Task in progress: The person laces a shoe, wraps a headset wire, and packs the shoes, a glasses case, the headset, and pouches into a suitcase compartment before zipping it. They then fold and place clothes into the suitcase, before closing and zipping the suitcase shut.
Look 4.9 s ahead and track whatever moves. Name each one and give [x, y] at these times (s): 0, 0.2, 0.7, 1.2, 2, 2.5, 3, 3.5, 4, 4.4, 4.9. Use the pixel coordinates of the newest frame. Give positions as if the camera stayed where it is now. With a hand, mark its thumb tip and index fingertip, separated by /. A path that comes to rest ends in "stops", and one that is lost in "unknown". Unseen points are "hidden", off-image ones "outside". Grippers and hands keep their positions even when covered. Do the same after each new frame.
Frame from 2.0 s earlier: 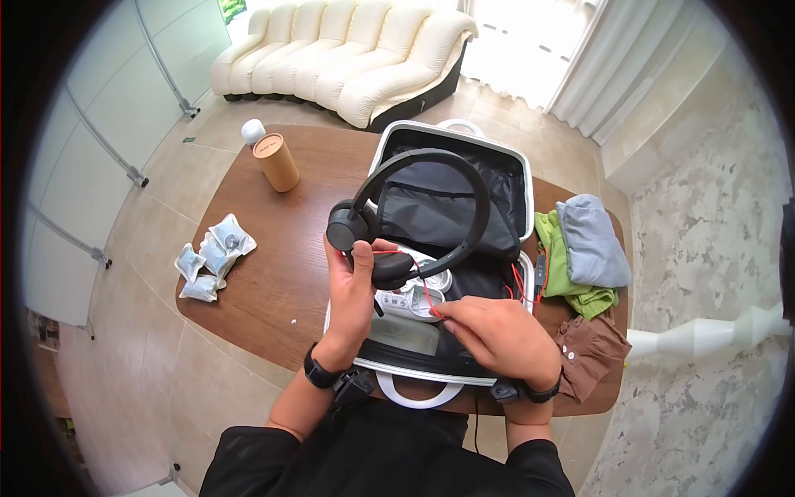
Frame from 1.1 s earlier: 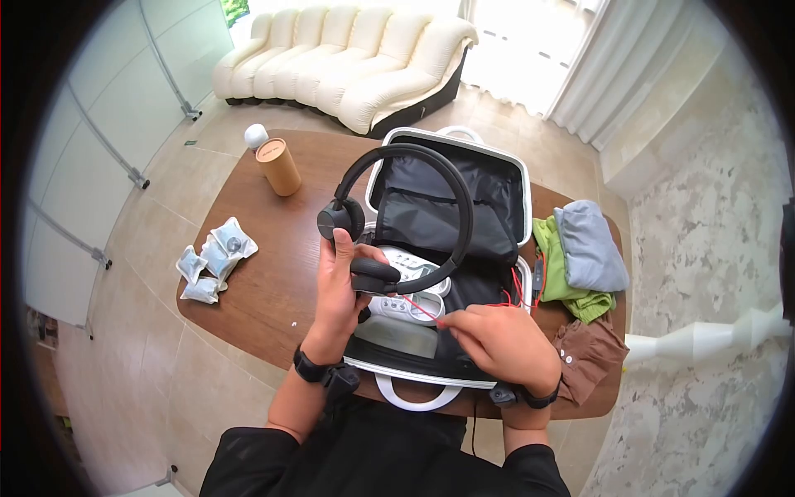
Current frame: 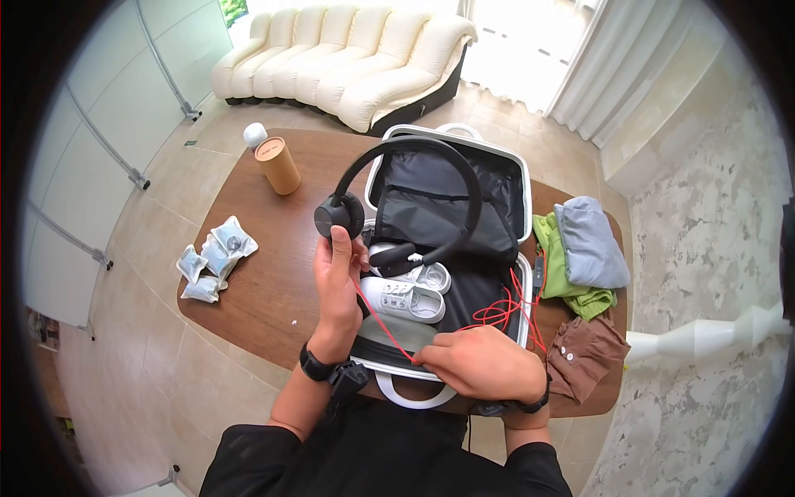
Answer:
black headset with red cable: [397, 209] [376, 202] [394, 199] [415, 243] [402, 211] [411, 219] [419, 236] [441, 249] [441, 270] [459, 315] [462, 339]
left hand: [330, 225]/[353, 227] [336, 225]/[352, 225] [322, 244]/[346, 206] [296, 265]/[374, 231] [325, 230]/[373, 213] [382, 240]/[374, 222] [395, 251]/[373, 226] [412, 261]/[389, 232] [410, 275]/[396, 240] [432, 328]/[431, 279] [432, 349]/[440, 298]
right hand: [432, 370]/[429, 362] [447, 365]/[441, 355] [449, 358]/[446, 350] [460, 314]/[461, 309] [477, 310]/[479, 311] [441, 336]/[442, 328] [431, 336]/[430, 327] [434, 329]/[428, 318] [491, 307]/[503, 303] [498, 307]/[510, 296] [487, 306]/[492, 300]

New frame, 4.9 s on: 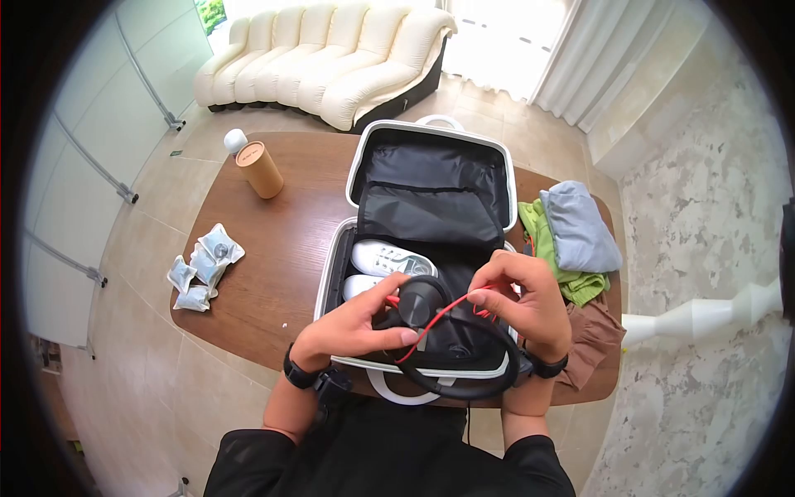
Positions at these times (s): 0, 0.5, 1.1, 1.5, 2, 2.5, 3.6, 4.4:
black headset with red cable: [447, 333] [463, 220] [373, 128] [391, 136] [419, 173] [441, 249] [457, 285] [420, 162]
left hand: [418, 345]/[424, 292] [389, 191]/[407, 167] [308, 129]/[321, 121] [325, 135]/[341, 125] [399, 177]/[386, 152] [416, 264]/[425, 219] [411, 311]/[442, 243] [360, 152]/[363, 137]
right hand: [470, 298]/[475, 291] [455, 268]/[451, 274] [407, 315]/[407, 308] [407, 330]/[405, 316] [450, 322]/[451, 308] [488, 282]/[508, 268] [478, 258]/[481, 262] [433, 296]/[435, 295]

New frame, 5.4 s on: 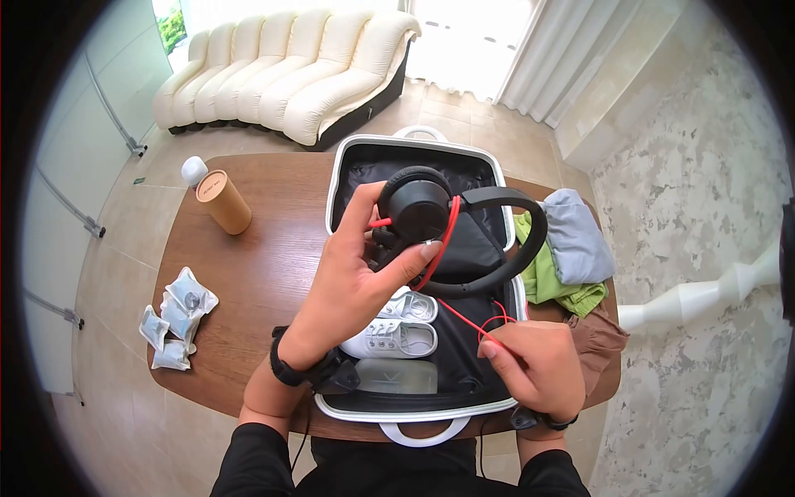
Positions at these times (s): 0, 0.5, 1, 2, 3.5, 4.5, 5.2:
black headset with red cable: [452, 231] [463, 261] [458, 268] [466, 333] [470, 269] [447, 212] [426, 191]
left hand: [433, 249]/[409, 196] [443, 278]/[428, 226] [438, 284]/[426, 229] [439, 362]/[456, 299] [370, 226]/[399, 193] [323, 184]/[374, 177] [343, 179]/[351, 166]
right hand: [482, 349]/[494, 353] [513, 338]/[521, 337] [525, 334]/[535, 328] [495, 354]/[522, 330] [519, 293]/[508, 308] [498, 323]/[494, 324] [463, 347]/[459, 344]

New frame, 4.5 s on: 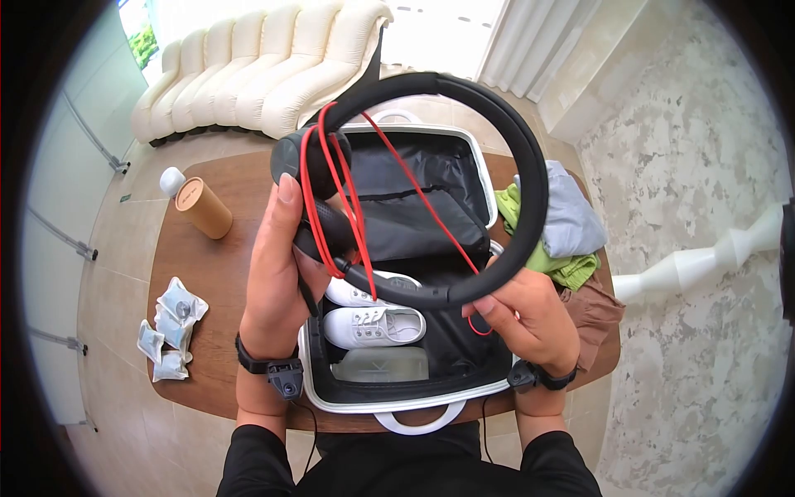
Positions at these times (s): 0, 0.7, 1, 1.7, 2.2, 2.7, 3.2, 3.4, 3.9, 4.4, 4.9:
black headset with red cable: [407, 193] [386, 173] [389, 177] [375, 167] [378, 181] [434, 247] [443, 305] [441, 319] [467, 332] [448, 259] [422, 225]
left hand: [278, 179]/[331, 165] [295, 171]/[307, 157] [303, 175]/[311, 155] [305, 169]/[312, 162] [355, 189]/[324, 155] [414, 265]/[396, 207] [426, 328]/[424, 254] [415, 344]/[428, 268] [419, 347]/[431, 256] [367, 260]/[364, 189] [310, 217]/[329, 167]
right hand: [476, 305]/[473, 305] [445, 331]/[441, 328] [441, 334]/[441, 333] [465, 319]/[468, 314] [501, 316]/[507, 314] [509, 307]/[523, 301] [489, 327]/[518, 311] [487, 340]/[521, 316] [555, 323]/[518, 325] [546, 287]/[479, 274] [520, 285]/[476, 279]

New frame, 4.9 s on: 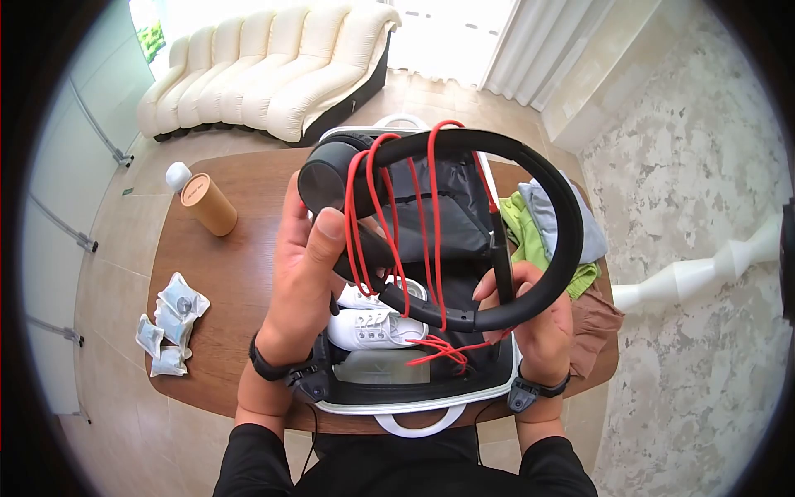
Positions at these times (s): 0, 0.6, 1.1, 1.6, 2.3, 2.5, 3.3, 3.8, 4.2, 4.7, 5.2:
black headset with red cable: [435, 229] [411, 192] [409, 189] [399, 183] [411, 196] [414, 197] [441, 229] [436, 230] [439, 246] [453, 290] [457, 323]
left hand: [327, 216]/[344, 169] [311, 202]/[320, 167] [309, 201]/[310, 168] [313, 217]/[296, 174] [364, 229]/[321, 175] [373, 229]/[329, 173] [423, 259]/[398, 192] [416, 254]/[395, 195] [417, 268]/[401, 206] [423, 317]/[429, 250] [416, 352]/[433, 275]
right hand: [527, 289]/[483, 283] [476, 282]/[467, 270] [455, 302]/[450, 291] [464, 304]/[451, 268] [463, 307]/[441, 267] [460, 308]/[438, 269] [471, 324]/[463, 310] [495, 318]/[500, 310] [501, 319]/[529, 308] [499, 324]/[533, 308] [519, 335]/[542, 309]

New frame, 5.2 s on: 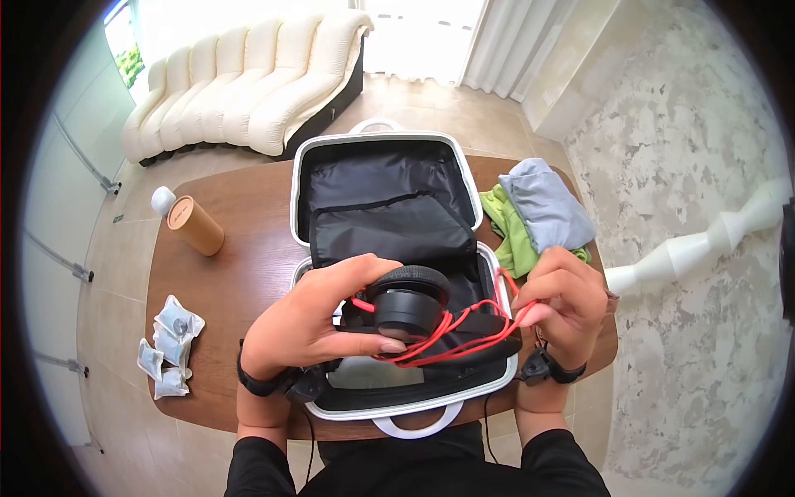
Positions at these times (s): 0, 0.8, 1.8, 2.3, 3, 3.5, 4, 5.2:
black headset with red cable: [435, 322] [385, 203] [341, 172] [402, 242] [432, 312] [430, 283] [354, 178] [416, 244]
left hand: [396, 354]/[405, 276] [278, 223]/[292, 181] [274, 212]/[251, 183] [376, 269]/[354, 205] [391, 337]/[395, 261] [357, 308]/[353, 220] [264, 199]/[269, 173] [386, 256]/[366, 207]
right hand: [500, 329]/[522, 301] [449, 298]/[438, 281] [446, 329]/[448, 312] [515, 291]/[509, 288] [511, 292]/[518, 286] [490, 285]/[469, 333] [426, 318]/[423, 324] [480, 327]/[485, 320]

